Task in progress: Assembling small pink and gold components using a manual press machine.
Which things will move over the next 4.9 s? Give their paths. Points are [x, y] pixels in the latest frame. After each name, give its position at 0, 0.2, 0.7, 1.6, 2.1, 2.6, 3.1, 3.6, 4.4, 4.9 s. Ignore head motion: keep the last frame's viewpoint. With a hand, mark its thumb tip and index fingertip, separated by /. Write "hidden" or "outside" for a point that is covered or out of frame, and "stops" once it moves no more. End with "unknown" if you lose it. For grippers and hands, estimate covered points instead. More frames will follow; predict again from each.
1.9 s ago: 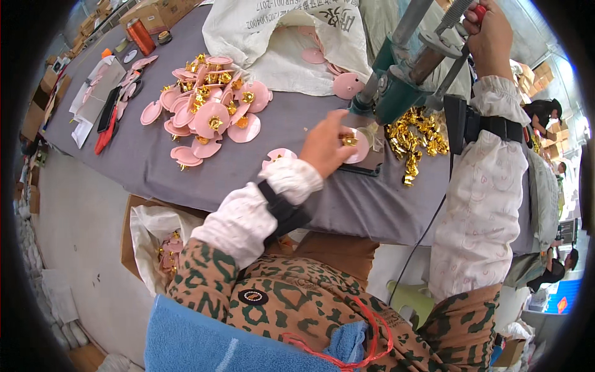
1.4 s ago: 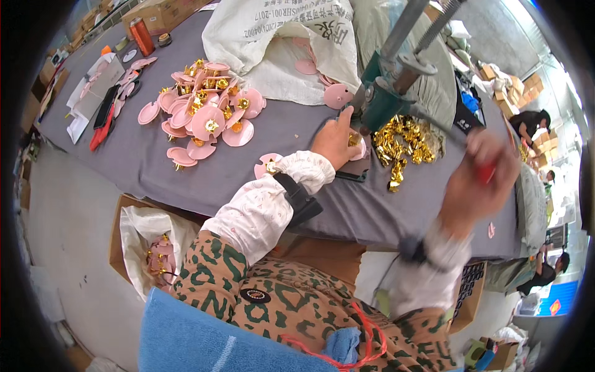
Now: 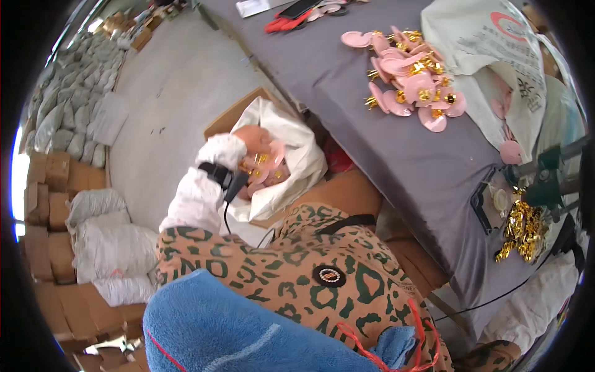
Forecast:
pink disc with gold fitting: [377, 97] [377, 97] [390, 125] [508, 205] [509, 207] [497, 191] [483, 188] [483, 188] [483, 188] [436, 169]
pink disc with gold fitting: [420, 90] [420, 90] [420, 90] [420, 90] [420, 90] [420, 90] [460, 126] [503, 203] [501, 182] [422, 157]
left hand: [284, 145]/[279, 134] [365, 118]/[357, 98] [384, 133]/[387, 105] [498, 198]/[511, 172] [498, 208]/[515, 174] [489, 188]/[496, 156] [448, 123]/[459, 112] [498, 203]/[512, 173] [502, 182]/[505, 156] [419, 163]/[420, 154]

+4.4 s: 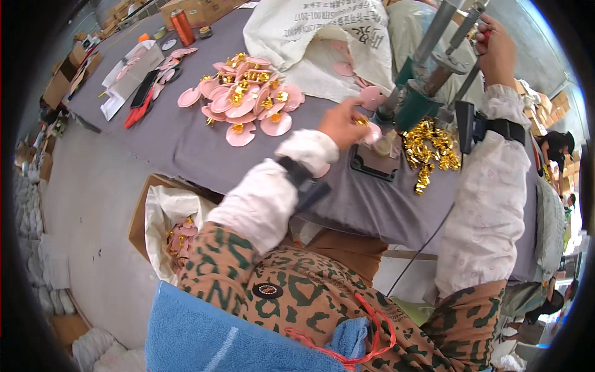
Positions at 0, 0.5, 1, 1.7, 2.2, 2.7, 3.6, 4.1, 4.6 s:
press lever with red knob: [482, 39] [482, 40] [479, 36] [480, 37] [472, 202] [505, 55] [488, 42] [505, 115] [504, 90]
pink disc with gold fitting: [321, 169] [260, 178] hidden hidden hidden hidden hidden hidden hidden
pink disc with gold fitting: [368, 131] [277, 163] hidden hidden hidden hidden hidden hidden hidden
pink disc with gold fitting: [241, 134] [241, 134] [238, 135] [377, 147] [385, 147] [387, 145] hidden hidden [302, 158]
pink disc with gold fitting: hidden hidden hidden hidden hidden [276, 103] [377, 147] [374, 144] [379, 146]
left hand: [370, 130]/[363, 106] [279, 170]/[279, 160] [242, 138]/[227, 132] [375, 147]/[368, 123] [386, 148]/[382, 121] [386, 145]/[381, 118] [375, 145]/[376, 119] [366, 150]/[362, 111] [381, 146]/[378, 123]
right hand: [487, 21]/[478, 14] [485, 19]/[481, 21] [482, 17]/[476, 15] [487, 19]/[480, 13] [489, 203]/[472, 196] [505, 36]/[493, 25] [494, 28]/[485, 17] [513, 98]/[504, 83] [503, 73]/[498, 58]

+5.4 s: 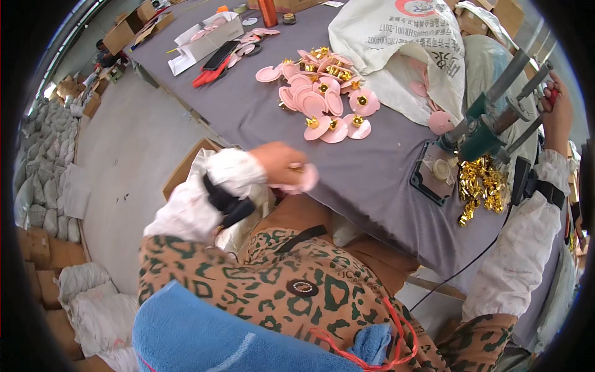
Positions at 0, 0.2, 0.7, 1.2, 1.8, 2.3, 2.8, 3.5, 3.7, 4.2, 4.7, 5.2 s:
press lever with red knob: [552, 96] [554, 96] [545, 90] [545, 99] [547, 209] [554, 99] [548, 91] [501, 217] [549, 134] [548, 106] [546, 89] [537, 79]
pink disc with gold fitting: [303, 175] [241, 179] hidden hidden hidden hidden hidden hidden hidden hidden hidden hidden
pink disc with gold fitting: [316, 126] [316, 126] [339, 126] [446, 174] [445, 174] [381, 171] [381, 171] [381, 171] [381, 171] [381, 171] [289, 173] hidden
pink disc with gold fitting: [334, 130] [334, 130] [334, 130] [334, 130] [334, 130] [391, 147] [442, 167] [439, 169] [439, 172] [395, 137] [299, 164] hidden
left hand: [303, 180]/[300, 170] [243, 195]/[243, 183] [340, 124]/[336, 116] [446, 173]/[449, 146] [445, 170]/[450, 143] [360, 145]/[358, 125] [440, 163]/[447, 138] [437, 173]/[439, 156] [436, 171]/[438, 152] [398, 132]/[400, 122] [295, 171]/[294, 164] [371, 130]/[370, 119]
right hand: [553, 80]/[547, 68] [557, 79]/[550, 69] [556, 84]/[552, 79] [551, 74]/[546, 69] [559, 200]/[543, 198] [557, 81]/[550, 72] [552, 77]/[546, 69] [497, 226]/[492, 220] [553, 140]/[542, 131] [546, 70]/[538, 65] [548, 72]/[542, 64] [548, 71]/[544, 72]

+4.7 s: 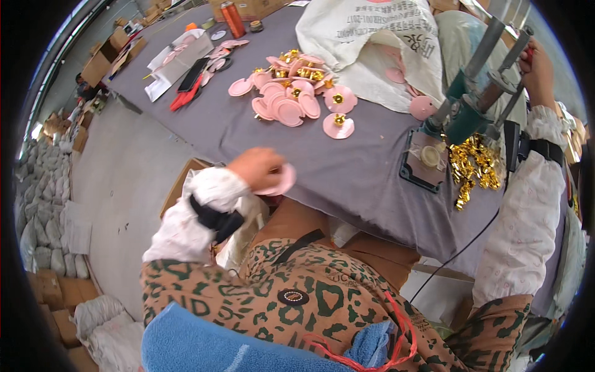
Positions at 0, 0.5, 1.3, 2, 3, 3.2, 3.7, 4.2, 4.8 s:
press lever with red knob: [527, 56] [516, 47] [522, 209] [526, 57] [496, 229] [497, 222] [533, 59] stops
pink disc with gold fitting: [338, 125] [341, 127] [436, 158] [367, 149] [366, 149] [366, 149] [366, 149] [249, 190] hidden
pink disc with gold fitting: [340, 99] [340, 99] [340, 99] [340, 99] [434, 156] [433, 157] [380, 149] [258, 180] hidden
left hand: [279, 182]/[277, 174] [350, 127]/[348, 117] [429, 156]/[430, 128] [381, 141]/[383, 119] [430, 163]/[433, 127] [436, 164]/[436, 139] [390, 141]/[383, 123] [256, 185]/[257, 173] [291, 163]/[286, 154]
right hand: [527, 37]/[519, 30] [527, 36]/[522, 38] [535, 196]/[522, 181] [532, 46]/[524, 35] [519, 221]/[502, 215] [519, 217]/[499, 219] [531, 40]/[525, 33] stops

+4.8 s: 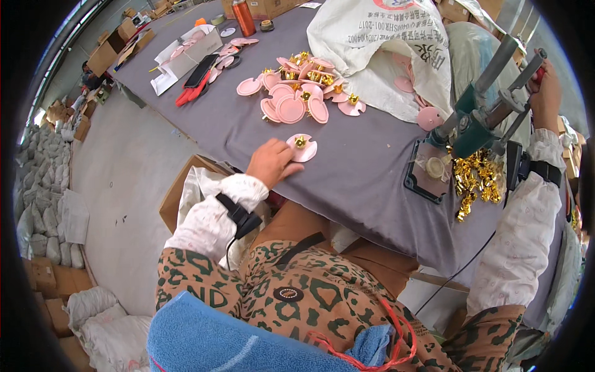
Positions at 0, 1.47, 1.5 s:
pink disc with gold fitting: [300, 147] [435, 169] [424, 167]
left hand: [295, 166]/[291, 158] [428, 165]/[427, 140] [426, 164]/[425, 139]
right hand: [540, 57]/[534, 49] [545, 69]/[536, 56] [539, 60]/[531, 49]

